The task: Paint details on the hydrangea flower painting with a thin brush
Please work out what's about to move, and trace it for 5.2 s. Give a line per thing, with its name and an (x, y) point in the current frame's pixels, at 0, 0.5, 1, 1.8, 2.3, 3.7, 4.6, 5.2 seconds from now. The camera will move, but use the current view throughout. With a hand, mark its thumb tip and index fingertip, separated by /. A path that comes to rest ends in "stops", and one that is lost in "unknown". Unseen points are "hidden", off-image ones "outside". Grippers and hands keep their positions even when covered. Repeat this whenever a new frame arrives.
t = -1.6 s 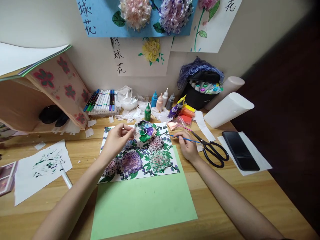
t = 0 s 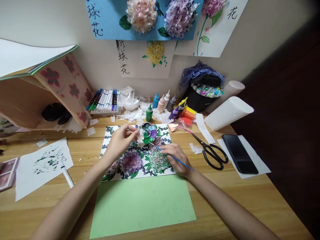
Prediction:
thin blue paintbrush: (173, 157) (192, 144) (188, 141) (186, 140) (185, 139) (183, 141) (186, 141) (181, 155)
right hand: (170, 157)/(162, 153) (187, 142)/(179, 142) (181, 138)/(176, 140) (182, 137)/(176, 140) (182, 137)/(176, 139) (178, 139)/(174, 140) (179, 138)/(174, 140) (175, 152)/(169, 150)

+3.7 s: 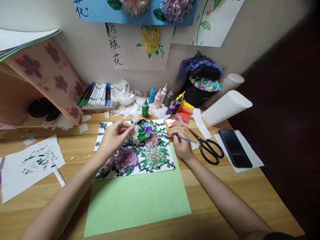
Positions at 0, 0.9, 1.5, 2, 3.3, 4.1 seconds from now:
thin blue paintbrush: (180, 137) (182, 137) (177, 152) (189, 135) (183, 134) (184, 133)
right hand: (174, 135)/(170, 137) (175, 134)/(171, 136) (171, 149)/(165, 147) (183, 134)/(178, 135) (174, 133)/(172, 136) (175, 132)/(172, 135)

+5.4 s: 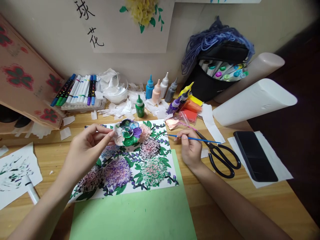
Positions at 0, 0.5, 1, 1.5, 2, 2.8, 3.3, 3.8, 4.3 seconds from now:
small paint palette: (128, 133) (128, 134) (127, 134) (82, 155) (64, 152) (61, 154) stops
thin blue paintbrush: (194, 139) (191, 138) (193, 140) (197, 143) (208, 190) (2, 173) outside outside (0, 167)
left hand: (114, 135)/(112, 134) (114, 135)/(112, 135) (113, 135)/(110, 135) (45, 167)/(50, 164) (40, 162)/(39, 162) outside outside outside outside
right hand: (182, 135)/(178, 140) (181, 135)/(178, 139) (184, 136)/(179, 140) (188, 138)/(184, 138) (178, 170)/(172, 171) outside/(1, 183) outside outside/(1, 171) outside/(4, 177)

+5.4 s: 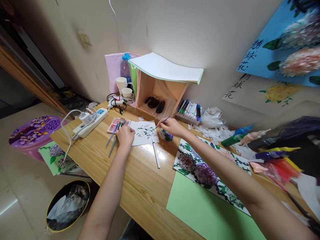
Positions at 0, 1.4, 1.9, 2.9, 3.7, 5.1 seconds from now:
thin blue paintbrush: (162, 123) (185, 129) (209, 150) (207, 173) (211, 170) (190, 134)
left hand: (134, 133)/(135, 132) (164, 141)/(165, 141) (166, 139)/(164, 141) stops
right hand: (161, 123)/(158, 127) (183, 130)/(180, 132) (206, 149)/(199, 150) (196, 170)/(192, 171) (200, 167)/(196, 169) (186, 135)/(183, 136)

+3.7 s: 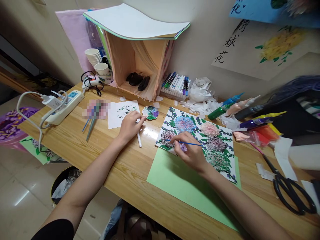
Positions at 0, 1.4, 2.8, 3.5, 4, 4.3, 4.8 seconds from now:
thin blue paintbrush: (186, 143) (169, 109) (168, 127) (169, 126) (166, 105) (165, 108) (186, 145)
right hand: (175, 142)/(171, 144) (164, 111)/(162, 112) (164, 129)/(163, 135) (165, 128)/(163, 132) (162, 106)/(160, 109) (162, 109)/(160, 111) (176, 143)/(171, 145)

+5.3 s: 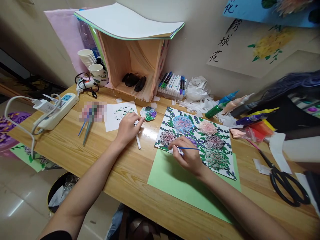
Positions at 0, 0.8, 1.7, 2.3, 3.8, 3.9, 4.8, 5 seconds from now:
small paint palette: (148, 114) (148, 114) (148, 114) (147, 109) (242, 133) (242, 133) (232, 124) (233, 126)
thin blue paintbrush: (183, 148) (183, 146) (218, 150) outside (318, 140) outside (273, 161) (275, 161)
left hand: (144, 119)/(143, 124) (144, 118)/(143, 123) (144, 113)/(140, 108) (141, 107)/(139, 109) (235, 126)/(225, 127) (235, 126)/(225, 126) (227, 118)/(216, 117) (229, 120)/(218, 120)
right hand: (174, 146)/(169, 149) (174, 145)/(169, 148) (198, 143)/(192, 145) (286, 138)/(263, 140) (297, 138)/(284, 139) (298, 137)/(283, 139) (275, 159)/(263, 159) (269, 157)/(257, 158)

